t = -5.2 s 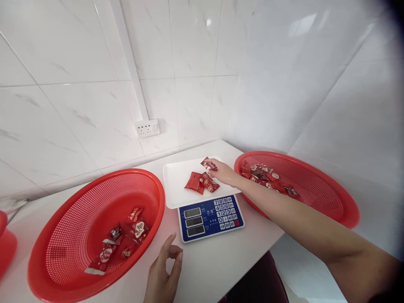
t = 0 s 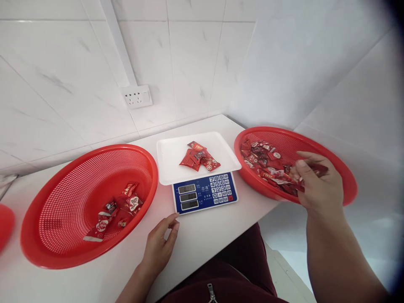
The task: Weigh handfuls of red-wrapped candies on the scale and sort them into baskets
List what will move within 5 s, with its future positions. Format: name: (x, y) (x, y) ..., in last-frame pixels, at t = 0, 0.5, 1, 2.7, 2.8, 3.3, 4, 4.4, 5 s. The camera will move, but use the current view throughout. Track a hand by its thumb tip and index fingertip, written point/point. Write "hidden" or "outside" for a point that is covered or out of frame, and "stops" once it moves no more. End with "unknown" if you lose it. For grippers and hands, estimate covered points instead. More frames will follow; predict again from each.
red plastic basket with label: (90, 205) (90, 205) (62, 189) hidden hidden hidden hidden hidden hidden
red plastic basket: (5, 227) (5, 227) (5, 227) hidden hidden hidden (91, 188) (99, 184) (99, 184)
left hand: (176, 225)/(178, 215) (165, 217)/(144, 199) (126, 183)/(121, 174) unknown
right hand: (295, 161)/(299, 154) (305, 157)/(301, 158) (276, 178)/(280, 163) (218, 221)/(212, 220) (218, 221)/(212, 221) (217, 221)/(211, 221) (216, 221)/(211, 221) (217, 197)/(211, 196) (204, 151)/(196, 147)

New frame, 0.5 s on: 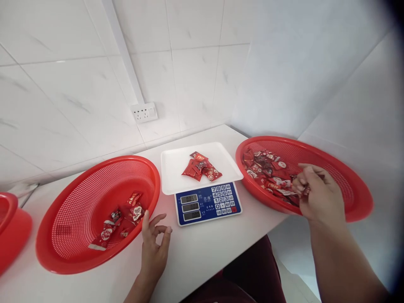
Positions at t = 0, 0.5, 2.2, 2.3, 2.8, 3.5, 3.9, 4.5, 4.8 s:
red plastic basket with label: (99, 213) (76, 196) hidden hidden outside outside outside hidden hidden
red plastic basket: (11, 229) (11, 229) hidden hidden hidden (100, 197) (107, 193) stops
left hand: (167, 227)/(147, 208) (131, 192)/(128, 184) unknown
right hand: (303, 167)/(301, 169) (276, 188)/(279, 174) (220, 233)/(215, 233) (220, 233)/(214, 233) (219, 233)/(214, 233) (219, 233)/(214, 233) (218, 208)/(212, 207) (205, 162)/(198, 157) (200, 160)/(199, 156)

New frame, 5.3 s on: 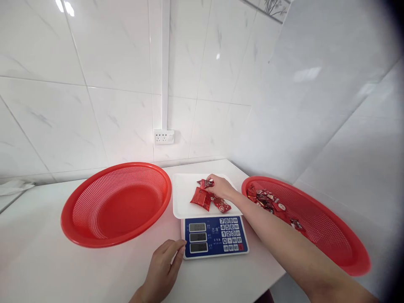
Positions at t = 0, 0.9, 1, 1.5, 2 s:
large plain red candy packet: (201, 199) (201, 199) (201, 199) (200, 200) (148, 191)
small dark red and white candy: (201, 182) (202, 181) (202, 179) (202, 192) (160, 177)
small red, orange and black candies: (207, 183) (141, 195) (141, 195) (141, 195) hidden
right hand: (207, 188)/(207, 182) (203, 186)/(203, 179) (204, 185)/(203, 179) (202, 203)/(203, 200) (178, 171)/(178, 158)

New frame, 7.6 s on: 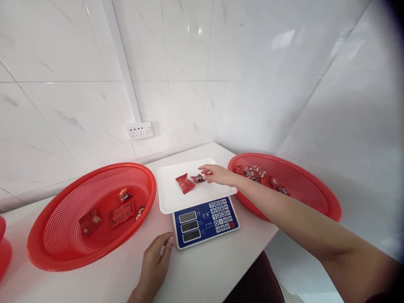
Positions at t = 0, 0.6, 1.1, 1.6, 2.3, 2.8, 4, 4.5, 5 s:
small red candy with white label: (207, 173) (208, 191) stops
red and yellow candy packet: hidden hidden hidden hidden hidden hidden (208, 179) (185, 193) (185, 193)
small red wrapped candy: hidden hidden hidden hidden hidden hidden (227, 172) (209, 178) (234, 202)
right hand: (202, 177)/(197, 169) (256, 175)/(255, 163) (252, 185)/(249, 170) (265, 185)/(263, 180) (271, 179)/(271, 178) (266, 192)/(257, 186) (223, 181)/(224, 175) (204, 184)/(205, 178) (229, 206)/(225, 189)

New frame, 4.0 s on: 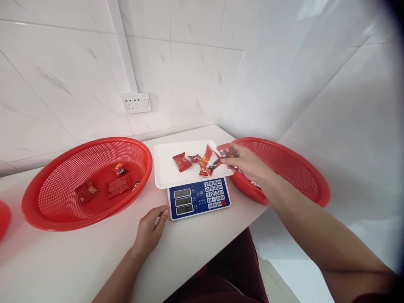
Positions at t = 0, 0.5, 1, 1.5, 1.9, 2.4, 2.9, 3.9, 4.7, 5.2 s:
red and yellow candy packet: (206, 157) (181, 170) stops
small red wrapped candy: (226, 152) (206, 158) (230, 182) (190, 242) (191, 237) (281, 182) hidden hidden hidden hidden
left hand: (167, 212)/(170, 211) (167, 212)/(170, 210) (167, 212)/(170, 210) (189, 238)/(192, 239) (189, 237)/(192, 241) (181, 226)/(184, 229) (178, 205)/(182, 201) (210, 175)/(203, 159) (212, 169)/(203, 157) (207, 161)/(193, 151)
right hand: (222, 161)/(223, 156) (201, 164)/(202, 158) (224, 186)/(222, 169) (190, 251)/(174, 223) (189, 247)/(177, 222) (263, 177)/(271, 160) (204, 224)/(201, 228) (211, 224)/(206, 226) stops

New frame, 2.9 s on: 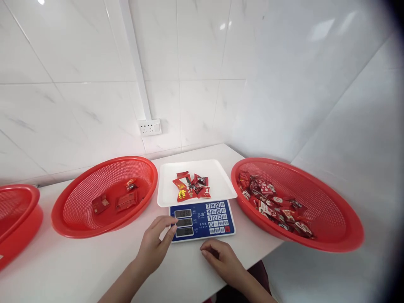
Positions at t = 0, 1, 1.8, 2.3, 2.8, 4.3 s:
red plastic basket with label: (16, 223) (16, 223) (16, 223) (16, 223) (16, 223) (37, 221)
left hand: (174, 225)/(179, 222) (210, 197)/(205, 179) (213, 191)/(205, 177) (208, 182)/(196, 171) (206, 192)/(205, 179) (100, 198)/(95, 193)

